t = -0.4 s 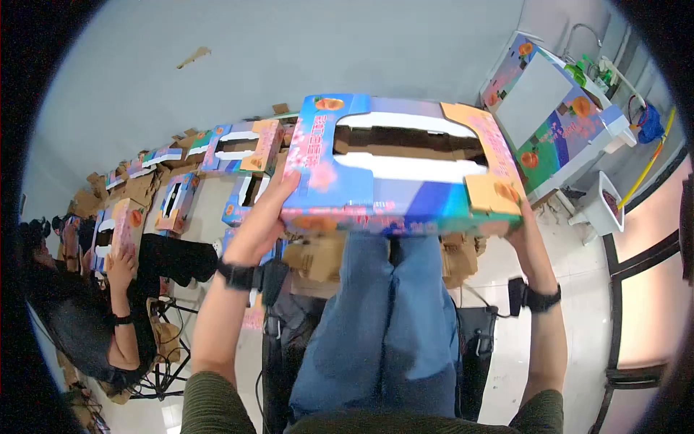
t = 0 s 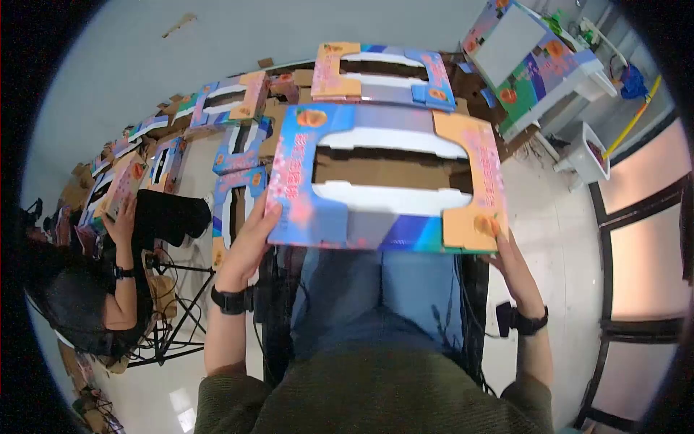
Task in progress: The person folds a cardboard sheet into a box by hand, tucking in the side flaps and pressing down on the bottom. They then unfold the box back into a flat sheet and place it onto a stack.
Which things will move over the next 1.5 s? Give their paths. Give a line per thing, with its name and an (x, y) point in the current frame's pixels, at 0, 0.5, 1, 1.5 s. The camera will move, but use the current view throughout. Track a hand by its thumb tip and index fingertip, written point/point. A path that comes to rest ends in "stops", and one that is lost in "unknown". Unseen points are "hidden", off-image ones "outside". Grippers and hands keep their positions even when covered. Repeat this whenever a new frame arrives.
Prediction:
colorful peach-print cardboard box: (388, 179) (382, 182) (379, 182) (387, 199)
left hand: (280, 205)/(278, 185) (422, 259)/(426, 206) (424, 257)/(427, 201) (432, 277)/(435, 225)
right hand: (502, 234)/(492, 221) (436, 256)/(441, 211) (454, 255)/(468, 215) (460, 172)/(462, 131)

